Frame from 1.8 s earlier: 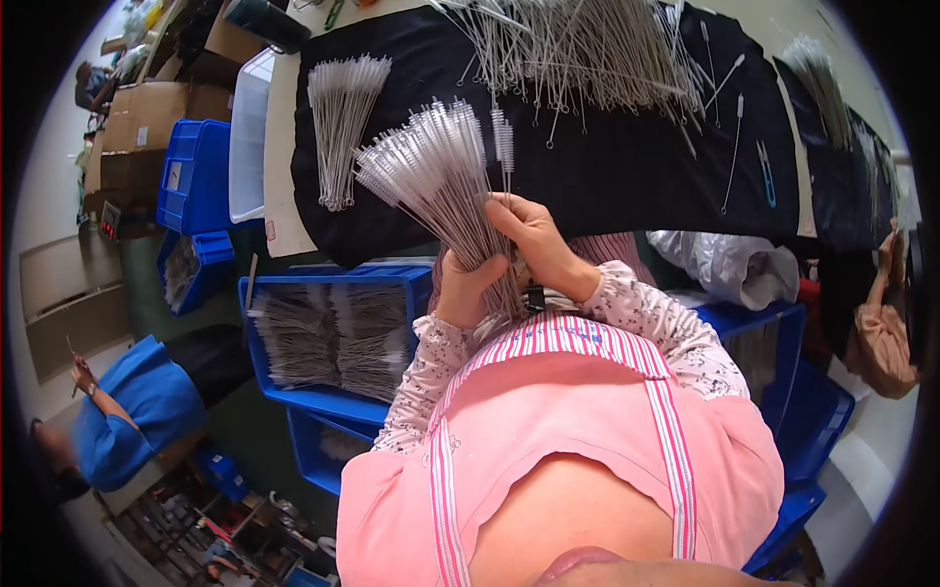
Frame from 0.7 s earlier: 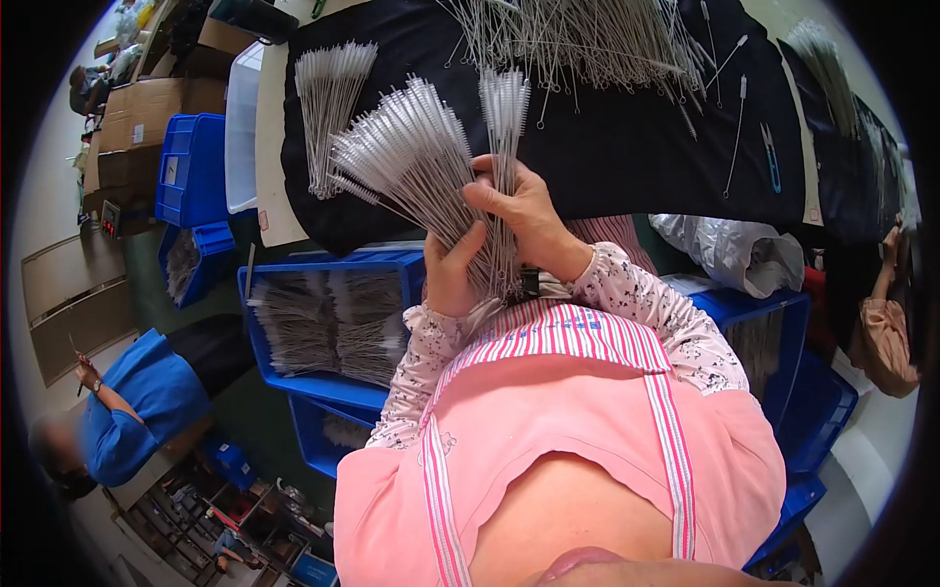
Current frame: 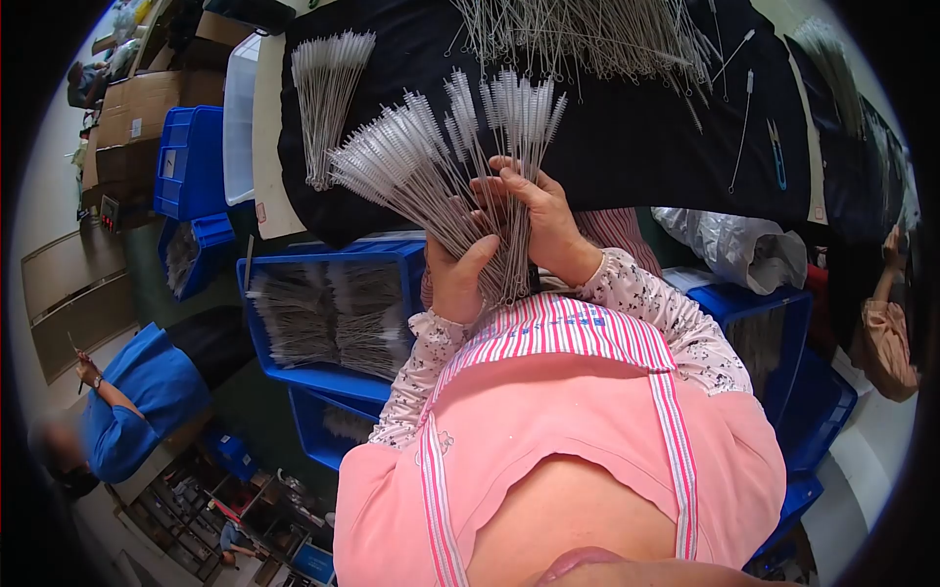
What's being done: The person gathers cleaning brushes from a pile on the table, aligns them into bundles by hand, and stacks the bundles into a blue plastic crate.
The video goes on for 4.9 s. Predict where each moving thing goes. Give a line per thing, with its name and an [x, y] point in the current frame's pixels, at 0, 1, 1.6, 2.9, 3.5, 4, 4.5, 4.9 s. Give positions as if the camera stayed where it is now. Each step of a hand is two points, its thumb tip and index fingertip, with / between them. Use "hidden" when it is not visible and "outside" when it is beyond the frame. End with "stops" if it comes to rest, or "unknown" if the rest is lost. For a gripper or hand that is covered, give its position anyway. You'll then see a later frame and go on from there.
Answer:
large bundle of white-bristled wire brushes: [458, 179] [464, 185] [455, 186] [465, 192] [474, 189] [476, 195] [479, 192] [490, 172]
left hand: [489, 242]/[467, 208] [482, 247]/[470, 216] [501, 239]/[476, 205] [506, 250]/[494, 218] [515, 251]/[499, 230] [512, 256]/[491, 236] [483, 248]/[488, 219] [515, 240]/[507, 206]
right hand: [508, 169]/[494, 166] [490, 187]/[489, 186] [496, 195]/[490, 197] [513, 191]/[510, 189] [507, 199]/[505, 193] [518, 196]/[506, 190] [541, 191]/[510, 188] [507, 197]/[489, 184]

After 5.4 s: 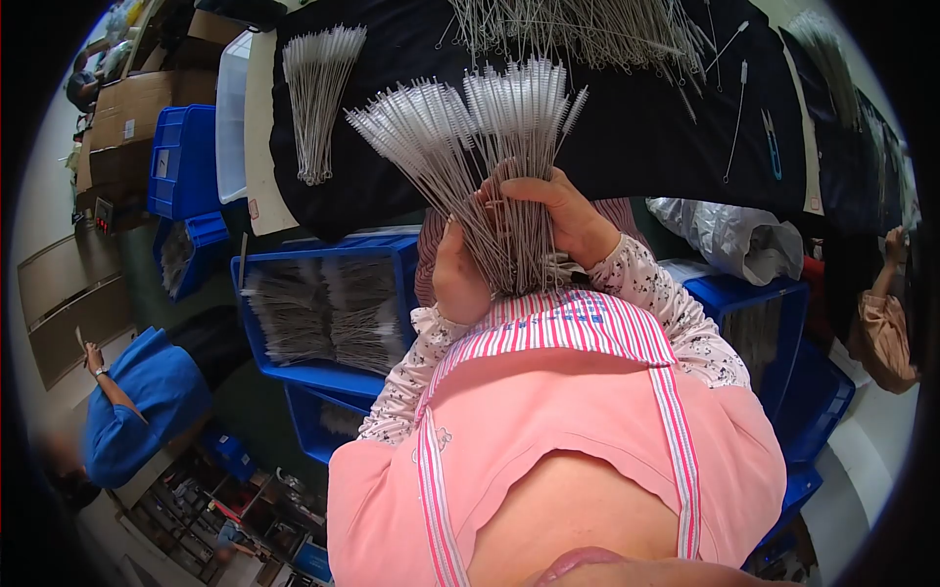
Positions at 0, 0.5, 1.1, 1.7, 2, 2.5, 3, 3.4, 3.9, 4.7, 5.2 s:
left hand: [472, 218]/[486, 192] [490, 222]/[477, 211] [485, 232]/[479, 216] [479, 222]/[483, 211] [467, 220]/[485, 214] [460, 225]/[465, 194] [484, 231]/[478, 204] [489, 235]/[480, 207] [520, 251]/[501, 208] [507, 250]/[504, 218] [512, 251]/[503, 216]
right hand: [509, 186]/[493, 177] [508, 186]/[494, 176] [510, 186]/[503, 178] [517, 187]/[496, 178] [519, 188]/[496, 181] [524, 185]/[497, 177] [513, 183]/[497, 175] [519, 152]/[474, 171] [559, 149]/[499, 158] [516, 176]/[511, 181] [524, 171]/[504, 182]

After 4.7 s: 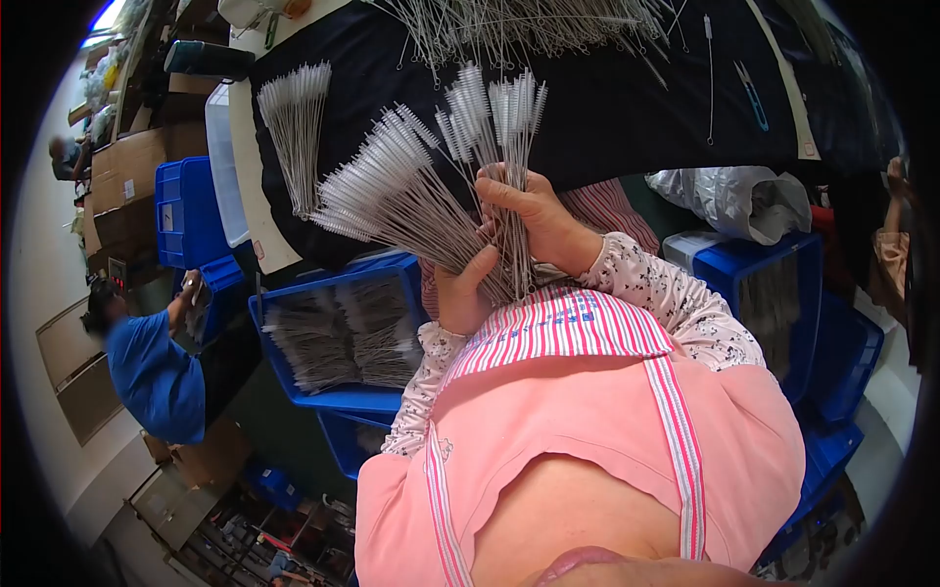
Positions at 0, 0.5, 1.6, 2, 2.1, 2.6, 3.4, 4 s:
large bundle of white-bristled wire brushes: [452, 194] [451, 192] [444, 193] [445, 191] [446, 195] [445, 197] [452, 174] [419, 111]
left hand: [492, 253]/[485, 222] [495, 253]/[484, 220] [483, 247]/[474, 221] [482, 253]/[471, 223] [482, 254]/[471, 225] [487, 257]/[476, 230] [524, 263]/[512, 227] [472, 219]/[467, 171]
right hand: [484, 180]/[483, 185] [492, 174]/[477, 188] [478, 197]/[473, 190] [478, 200]/[472, 197] [481, 195]/[474, 194] [481, 199]/[475, 196] [462, 220]/[453, 185] [403, 172]/[385, 137]

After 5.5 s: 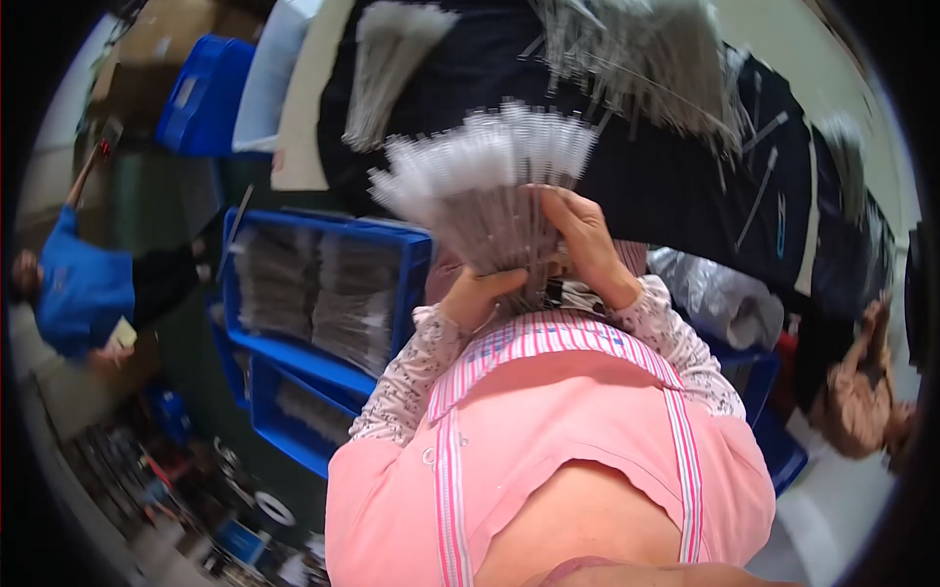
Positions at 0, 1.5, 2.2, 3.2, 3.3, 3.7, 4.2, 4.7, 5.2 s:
large bundle of white-bristled wire brushes: [496, 205] [518, 198] [514, 203] [526, 206] [522, 202] [534, 197] [490, 186] [437, 213] [268, 144]
left hand: [529, 276]/[538, 235] [510, 258]/[529, 231] [515, 277]/[535, 242] [520, 287]/[545, 246] [529, 295]/[554, 260] [538, 304]/[570, 283] [530, 277]/[525, 262] [476, 264]/[482, 250] [349, 182]/[338, 163]
right hand: [543, 197]/[525, 197] [552, 202]/[538, 192] [563, 194]/[532, 187] [560, 195]/[547, 178] [555, 203]/[537, 182] [564, 199]/[527, 183] [538, 170]/[493, 169] [518, 226]/[499, 236] [526, 313]/[526, 305]

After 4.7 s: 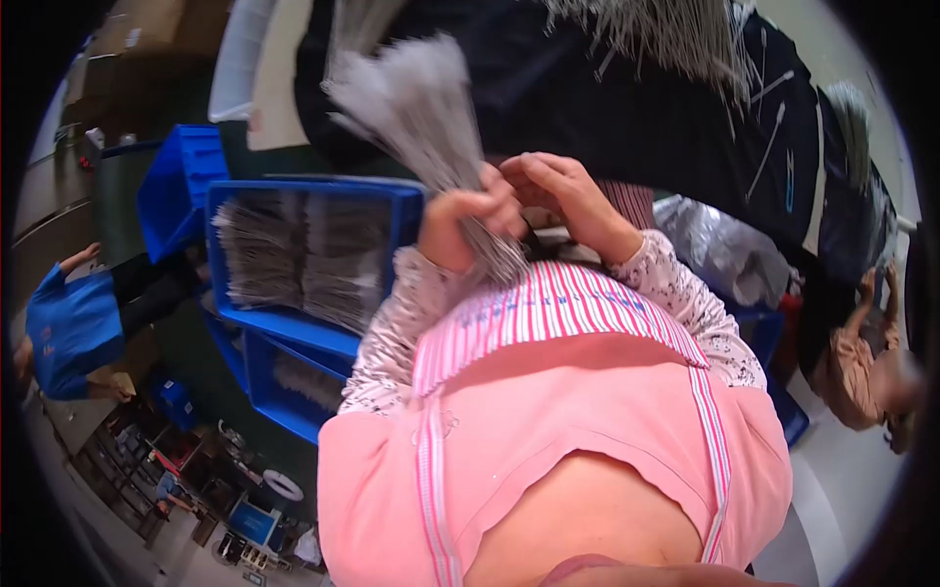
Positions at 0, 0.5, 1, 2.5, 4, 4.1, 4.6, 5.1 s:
large bundle of white-bristled wire brushes: [436, 147] [242, 85] outside outside [371, 20] [378, 22] [371, 33] [364, 44]
left hand: [483, 202]/[489, 187] [335, 117]/[322, 100] [373, 27]/[341, 28] [370, 17]/[342, 20] outside outside outside outside
right hand: [528, 162]/[505, 174] [536, 259]/[536, 250] [410, 47]/[411, 52] outside/[343, 22] outside outside outside outside

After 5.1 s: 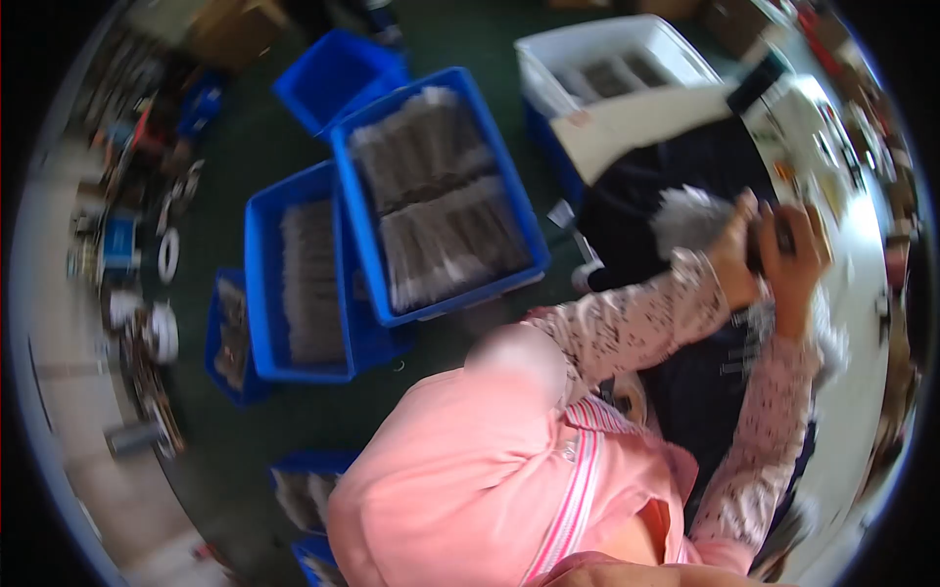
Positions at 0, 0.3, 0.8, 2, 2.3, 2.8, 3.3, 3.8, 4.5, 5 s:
large bundle of white-bristled wire brushes: [720, 232] [759, 240] [730, 243] [568, 145] [447, 106] [468, 129] [463, 130] [463, 140] [468, 127] [473, 133]
left hand: [744, 187]/[778, 212] [740, 222]/[741, 248] [754, 275]/[767, 262] [620, 161]/[613, 129] [478, 107]/[479, 87] [483, 167]/[478, 165] [481, 158]/[486, 160] [475, 165]/[480, 168] [466, 147]/[480, 127] [488, 151]/[477, 111]
right hand: [769, 209]/[778, 205] [779, 209]/[789, 216] [768, 213]/[776, 212] [719, 238]/[712, 227] [604, 190]/[609, 172] [572, 182]/[567, 165] [574, 177]/[570, 164] [575, 183]/[573, 165] stops

